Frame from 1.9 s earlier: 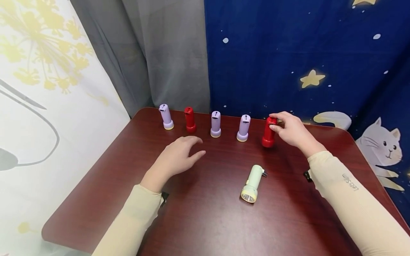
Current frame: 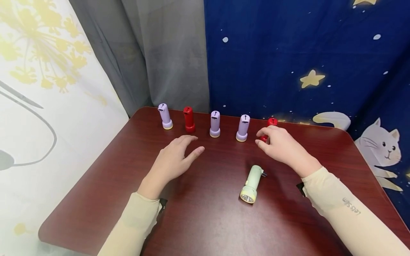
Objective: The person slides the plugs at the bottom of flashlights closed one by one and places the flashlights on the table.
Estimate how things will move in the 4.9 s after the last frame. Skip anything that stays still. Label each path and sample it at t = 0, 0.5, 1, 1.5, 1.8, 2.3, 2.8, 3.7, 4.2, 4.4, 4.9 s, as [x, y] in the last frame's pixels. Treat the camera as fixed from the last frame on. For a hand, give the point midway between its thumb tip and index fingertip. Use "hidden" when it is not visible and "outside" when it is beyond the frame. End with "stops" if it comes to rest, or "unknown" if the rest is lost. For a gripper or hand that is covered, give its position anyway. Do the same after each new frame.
pale green flashlight: [252, 184] [252, 184] [251, 186] [251, 185] [248, 178] [241, 165] [235, 150] [233, 143] stops
left hand: [196, 144] [200, 144] [205, 149] [211, 157] [221, 162] [236, 162] [235, 144] [234, 140] stops
right hand: [254, 140] [247, 157] [246, 172] [244, 170] [241, 161] [235, 147] [237, 138] [231, 139] stops

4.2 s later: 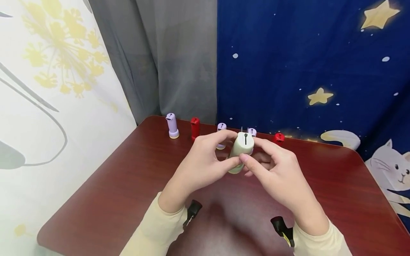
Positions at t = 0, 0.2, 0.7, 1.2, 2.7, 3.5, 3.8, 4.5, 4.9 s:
left hand: [240, 151] [240, 150] [238, 151] [241, 155] [238, 159] [232, 156] [232, 155] stops

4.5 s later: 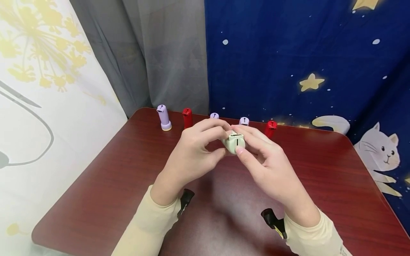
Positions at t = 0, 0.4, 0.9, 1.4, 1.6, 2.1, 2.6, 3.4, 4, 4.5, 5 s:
pale green flashlight: [233, 143] [233, 143] [233, 142] [232, 139] [232, 139] [232, 139] [233, 140] [229, 141] [234, 144] [233, 149] [230, 151]
left hand: [222, 145] [222, 145] [226, 144] [231, 141] [230, 140] [230, 141] [232, 141] [229, 143] [236, 145] [236, 140] [237, 141]
right hand: [230, 138] [229, 138] [230, 137] [230, 139] [229, 139] [228, 141] [229, 142] [231, 138] [236, 139] [240, 137] [238, 136]

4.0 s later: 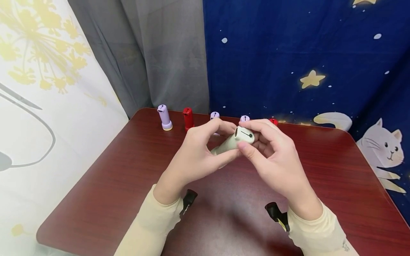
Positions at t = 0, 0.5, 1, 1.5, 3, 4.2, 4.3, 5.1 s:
pale green flashlight: [233, 142] [232, 147] [230, 149] [230, 150] [231, 153] stops

